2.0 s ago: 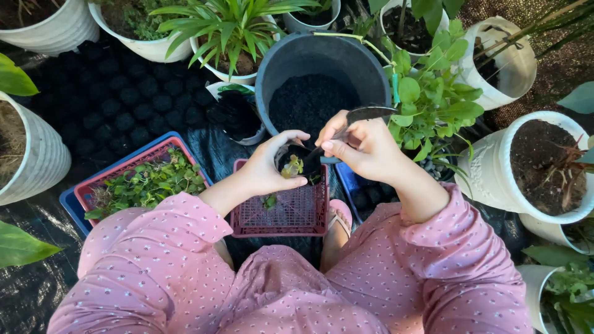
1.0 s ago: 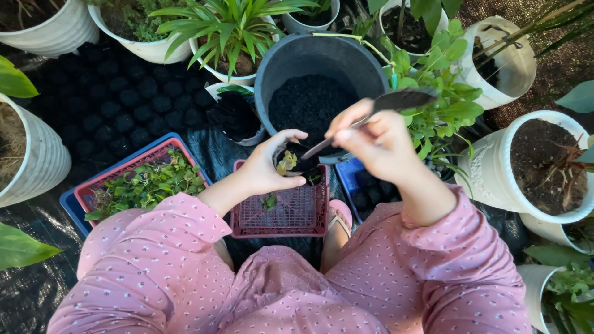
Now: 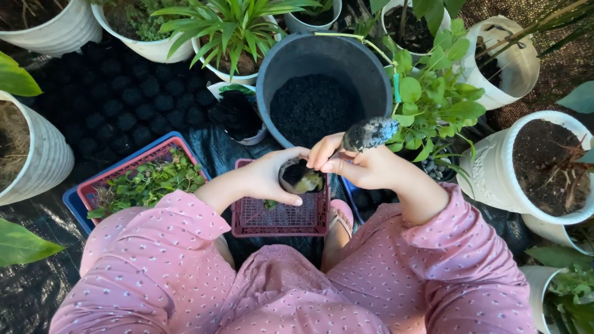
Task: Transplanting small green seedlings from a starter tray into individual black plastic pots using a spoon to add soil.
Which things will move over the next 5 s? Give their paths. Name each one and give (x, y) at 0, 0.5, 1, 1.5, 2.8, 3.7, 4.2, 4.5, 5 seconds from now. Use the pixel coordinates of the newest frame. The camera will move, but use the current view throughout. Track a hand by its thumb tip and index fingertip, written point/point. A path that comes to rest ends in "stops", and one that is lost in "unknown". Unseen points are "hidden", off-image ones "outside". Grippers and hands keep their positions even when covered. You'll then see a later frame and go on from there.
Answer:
metal spoon: (347, 147) (346, 158) (348, 159) (341, 159) (334, 167) (353, 119) (323, 153) (337, 139) (344, 101)
small black pot with seedling: (301, 176) (297, 169) (297, 169) (297, 170) (290, 149) (296, 156) (302, 173) (301, 169) (290, 167)
left hand: (301, 203)/(316, 158) (305, 193)/(319, 150) (307, 189)/(315, 150) (308, 192)/(316, 152) (297, 163)/(296, 123) (306, 184)/(306, 141) (310, 197)/(313, 149) (314, 192)/(314, 142) (299, 188)/(304, 142)
right hand: (318, 163)/(314, 169) (316, 171)/(315, 174) (316, 166)/(317, 171) (312, 170)/(311, 177) (305, 154)/(306, 161) (341, 128)/(338, 143) (303, 170)/(317, 161) (314, 173)/(332, 156) (347, 111)/(341, 99)

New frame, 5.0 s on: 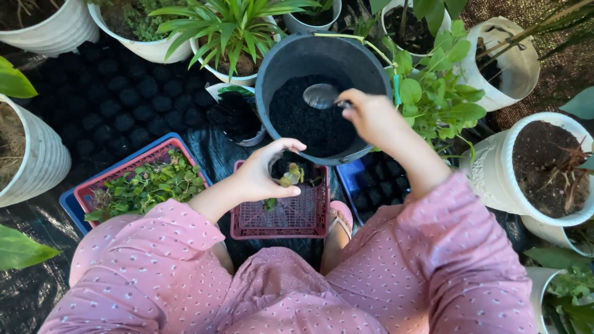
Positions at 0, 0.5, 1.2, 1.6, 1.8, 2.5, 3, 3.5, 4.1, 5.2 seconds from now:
metal spoon: (344, 103) (337, 121) (329, 140) (319, 132) (315, 129) (353, 110) (354, 118) (364, 105) (378, 87) (345, 133)
small black pot with seedling: (290, 170) (268, 164) (270, 163) (274, 161) (274, 156) (271, 142) (286, 137) (307, 126) (304, 119) (290, 142)
left hand: (299, 191)/(304, 145) (280, 183)/(281, 138) (282, 181)/(284, 137) (287, 179)/(288, 135) (287, 176)/(286, 132) (286, 159)/(278, 121) (299, 153)/(287, 116) (327, 139)/(313, 108) (320, 135)/(306, 104) (304, 166)/(305, 120)
right hand: (347, 113)/(341, 101) (340, 121)/(337, 127) (330, 144)/(325, 141) (317, 130)/(315, 132) (335, 114)/(328, 120) (420, 86)/(401, 94) (396, 94)/(382, 108) (320, 132)/(328, 136) (414, 79)/(397, 84) (352, 134)/(346, 131)

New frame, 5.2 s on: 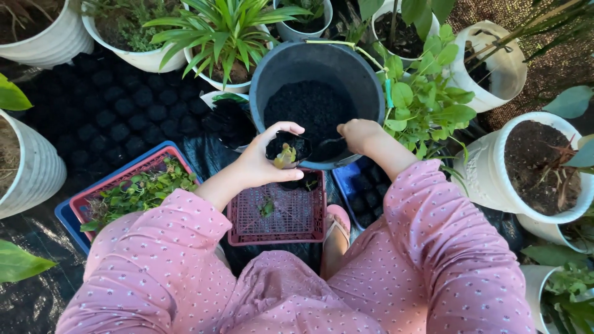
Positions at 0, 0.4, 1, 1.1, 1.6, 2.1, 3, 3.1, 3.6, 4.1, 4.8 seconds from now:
metal spoon: (342, 138) (346, 78) (347, 158) (338, 171) (368, 124) (371, 115) (340, 130) (339, 131) (389, 108) (351, 121) (362, 123)
small black pot with seedling: (287, 150) (285, 149) (287, 152) (286, 151) (287, 154) (295, 162) (303, 181) (302, 177) (292, 153) stops
left hand: (302, 173)/(301, 128) (299, 172)/(299, 127) (302, 175)/(299, 129) (300, 174)/(298, 127) (300, 180)/(301, 132) (300, 190)/(309, 142) (302, 214)/(319, 173) (302, 204)/(317, 163) (308, 174)/(308, 132) (308, 168)/(306, 129) (308, 167)/(305, 129)
right hand: (348, 139)/(342, 137) (354, 95)/(354, 91) (320, 154)/(331, 155) (316, 159)/(325, 160) (339, 129)/(350, 131) (346, 124)/(355, 119) (325, 153)/(323, 148) (323, 154)/(322, 150) (366, 116)/(374, 110) (324, 134)/(328, 132) (335, 134)/(338, 132)

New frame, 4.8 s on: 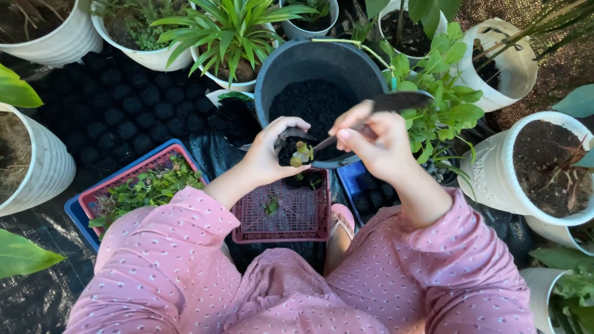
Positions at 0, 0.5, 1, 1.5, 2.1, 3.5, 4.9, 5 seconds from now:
metal spoon: (366, 121) (314, 184) (326, 181) (354, 155) (358, 136) (332, 171) (397, 82) (373, 75)
small black pot with seedling: (295, 149) (293, 137) (292, 139) (300, 147) (307, 160) (293, 135) (295, 140) (290, 138)
left hand: (311, 165)/(309, 127) (304, 149)/(294, 111) (308, 151)/(297, 114) (313, 164)/(307, 118) (313, 181)/(321, 132) (307, 145)/(292, 110) (304, 157)/(296, 119) (299, 155)/(289, 118)
right hand: (338, 132)/(341, 130) (304, 171)/(299, 172) (322, 181)/(310, 167) (325, 147)/(329, 137) (326, 147)/(331, 146) (319, 155)/(312, 157) (379, 86)/(371, 85) (367, 93)/(356, 89)

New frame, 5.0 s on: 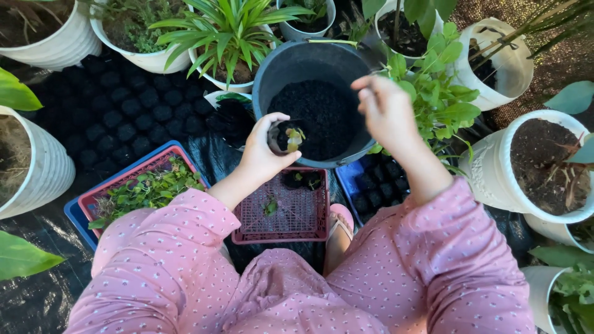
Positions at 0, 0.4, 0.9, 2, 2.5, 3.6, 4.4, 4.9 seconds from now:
small black pot with seedling: (288, 137) (275, 143) (267, 148) (285, 200) (274, 185) (277, 175) (276, 176) (282, 183)
left hand: (297, 155)/(287, 117) (289, 157)/(276, 115) (293, 165)/(278, 122) (295, 208)/(285, 174) (278, 198)/(271, 174) (278, 190)/(271, 175) (272, 192)/(268, 172) (256, 183)/(250, 175)
right hand: (364, 92)/(353, 88) (334, 142)/(329, 142) (320, 144)/(320, 144) (365, 200)/(353, 170) (400, 218)/(388, 186) (386, 206)/(370, 178) (383, 207)/(368, 178) (398, 190)/(373, 182)

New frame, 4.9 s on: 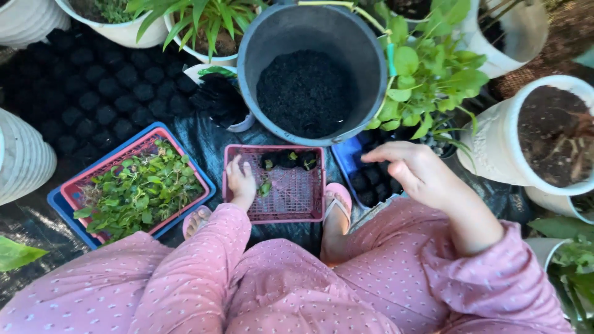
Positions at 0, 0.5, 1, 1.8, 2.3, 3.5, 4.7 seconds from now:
small black pot with soil: hidden hidden hidden hidden (335, 174) (271, 136) (274, 134)
left hand: (245, 162)/(239, 154) (262, 144)/(267, 168) (237, 178)/(244, 169) (230, 182)/(236, 171) (249, 181)/(257, 171) (286, 162)/(274, 118) (289, 158)/(276, 114)
right hand: (389, 165)/(363, 157) (343, 169)/(353, 181) (354, 169)/(355, 167) (357, 170)/(357, 173) (335, 162)/(335, 165) (313, 115)/(319, 112) (334, 111)/(333, 116)

